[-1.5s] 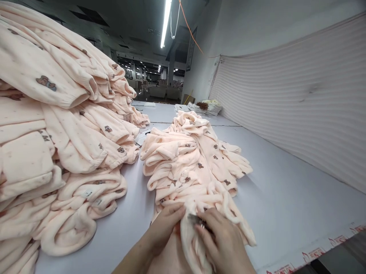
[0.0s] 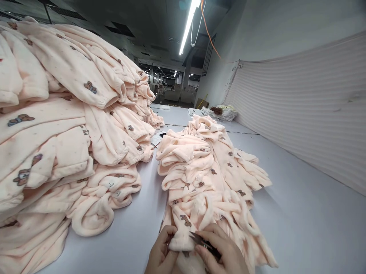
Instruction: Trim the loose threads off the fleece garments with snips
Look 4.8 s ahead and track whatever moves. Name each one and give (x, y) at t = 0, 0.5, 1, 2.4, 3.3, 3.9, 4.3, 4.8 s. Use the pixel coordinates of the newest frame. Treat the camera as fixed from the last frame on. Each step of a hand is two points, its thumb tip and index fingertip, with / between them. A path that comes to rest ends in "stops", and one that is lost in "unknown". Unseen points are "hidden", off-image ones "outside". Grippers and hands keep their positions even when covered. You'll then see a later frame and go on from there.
black thread snips: (205, 244) (197, 248) (204, 237) (204, 236) (220, 246) (228, 243) outside (203, 236)
left hand: (180, 241)/(182, 238) (183, 242)/(184, 237) (188, 245)/(187, 234) (181, 210)/(200, 219) (206, 207)/(206, 201) (209, 242)/(210, 249) (183, 197)/(184, 206) (183, 247)/(183, 251)
right hand: (198, 246)/(192, 238) (196, 252)/(191, 238) (207, 238)/(198, 233) (201, 237)/(198, 226) (214, 244)/(213, 250) (220, 234)/(220, 236) outside/(179, 265) (201, 238)/(195, 233)

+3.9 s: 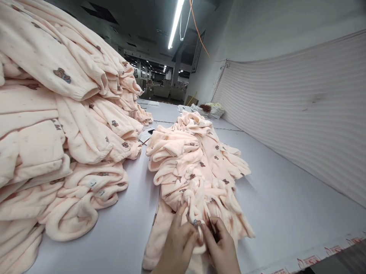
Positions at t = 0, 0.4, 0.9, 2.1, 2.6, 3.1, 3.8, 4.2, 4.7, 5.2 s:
black thread snips: (213, 228) (164, 266) (191, 225) (185, 231) (189, 229) (189, 228) (191, 222) (196, 221) (197, 225) (167, 244)
left hand: (196, 230)/(196, 236) (171, 190)/(172, 199) (172, 238)/(171, 241) (172, 233)/(173, 238) (172, 232)/(171, 240) (174, 234)/(173, 238) (170, 209)/(185, 216) (170, 207)/(185, 212) (170, 206)/(189, 215) (172, 187)/(182, 200)
right hand: (206, 222)/(206, 224) (176, 265)/(168, 255) (188, 227)/(182, 224) (182, 228)/(177, 226) (184, 231)/(179, 222) (186, 232)/(182, 218) (188, 220)/(184, 220) (190, 217)/(187, 221) (192, 227)/(189, 222) (173, 253)/(169, 243)

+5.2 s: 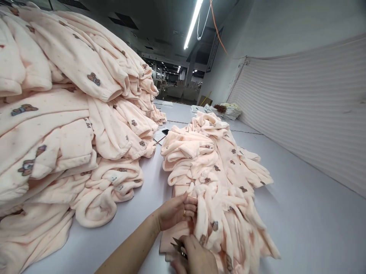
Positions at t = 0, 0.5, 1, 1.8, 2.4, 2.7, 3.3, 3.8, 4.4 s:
black thread snips: (180, 247) (204, 215) (204, 226) (195, 226) (209, 212) (207, 221) (203, 220) (205, 219) (203, 223)
bundle of pink fleece garments: (206, 211) (205, 204) (209, 204) (209, 203) (210, 201) stops
left hand: (187, 190)/(197, 204) (184, 240)/(183, 237) (183, 229)/(185, 214) (186, 231)/(184, 200) (194, 221)/(196, 221) (192, 209)/(198, 219) (191, 207)/(200, 206) (195, 208)/(200, 210) (194, 206)/(201, 206)
right hand: (186, 258)/(182, 247) (202, 215)/(197, 213) (203, 230)/(197, 220) (201, 228)/(195, 220) (210, 216)/(208, 215) (212, 222)/(208, 220) (206, 222)/(200, 213) (205, 222)/(199, 216) (205, 227)/(199, 216)

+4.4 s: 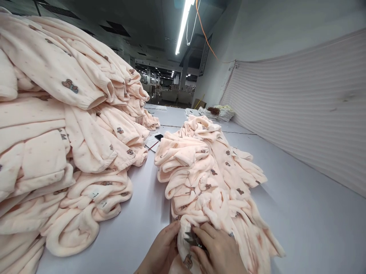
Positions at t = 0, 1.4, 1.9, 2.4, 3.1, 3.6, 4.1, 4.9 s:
black thread snips: (194, 241) (197, 232) (196, 241) (195, 247) (194, 255) (207, 232) (201, 234) hidden
bundle of pink fleece garments: (203, 212) (206, 216) (208, 219) (208, 221) (205, 218) (205, 212) (203, 211) (201, 212)
left hand: (183, 222)/(191, 222) (185, 220)/(198, 218) (187, 222)/(195, 224) (196, 226)/(197, 220) (173, 235)/(173, 243) (182, 238)/(185, 238) (183, 243)/(187, 234) (189, 239)/(190, 227)
right hand: (197, 246)/(190, 233) (203, 240)/(194, 235) (200, 241)/(192, 237) unknown

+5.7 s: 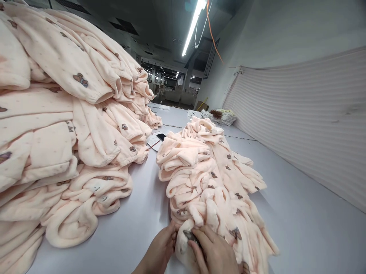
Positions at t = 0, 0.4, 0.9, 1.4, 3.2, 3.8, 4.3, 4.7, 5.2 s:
black thread snips: (192, 237) (198, 236) (204, 229) (200, 235) hidden hidden outside outside outside
bundle of pink fleece garments: (201, 212) (202, 212) (202, 211) (202, 212) (200, 220) (180, 203) (165, 191) stops
pink bear-print fleece garment: (229, 175) (229, 175) (229, 175) (229, 175) (229, 175) (229, 175) (220, 208) (222, 208) (228, 208)
left hand: (177, 219)/(190, 229) (178, 217)/(190, 226) (184, 224)/(187, 235) (183, 220)/(194, 224) outside/(178, 254) unknown
right hand: (196, 241)/(190, 232) (197, 234)/(192, 231) (207, 233)/(200, 232) (199, 235)/(191, 225) unknown

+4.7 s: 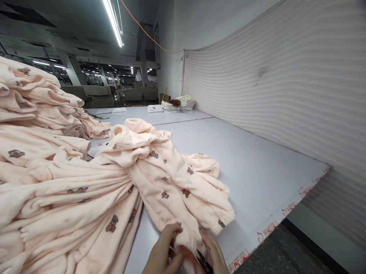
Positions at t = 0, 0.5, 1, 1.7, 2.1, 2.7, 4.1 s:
black thread snips: (205, 249) (198, 243) (188, 242) (229, 218) (207, 207) (200, 221) (208, 220)
pink bear-print fleece garment: (168, 193) (168, 192) (167, 193) (172, 189) (171, 184) (168, 183) (162, 185)
left hand: (184, 251)/(184, 232) (180, 229)/(188, 240) (179, 229)/(182, 250) (204, 243)/(200, 231) (193, 218)/(194, 213) (182, 214)/(182, 213) (172, 222)/(177, 211)

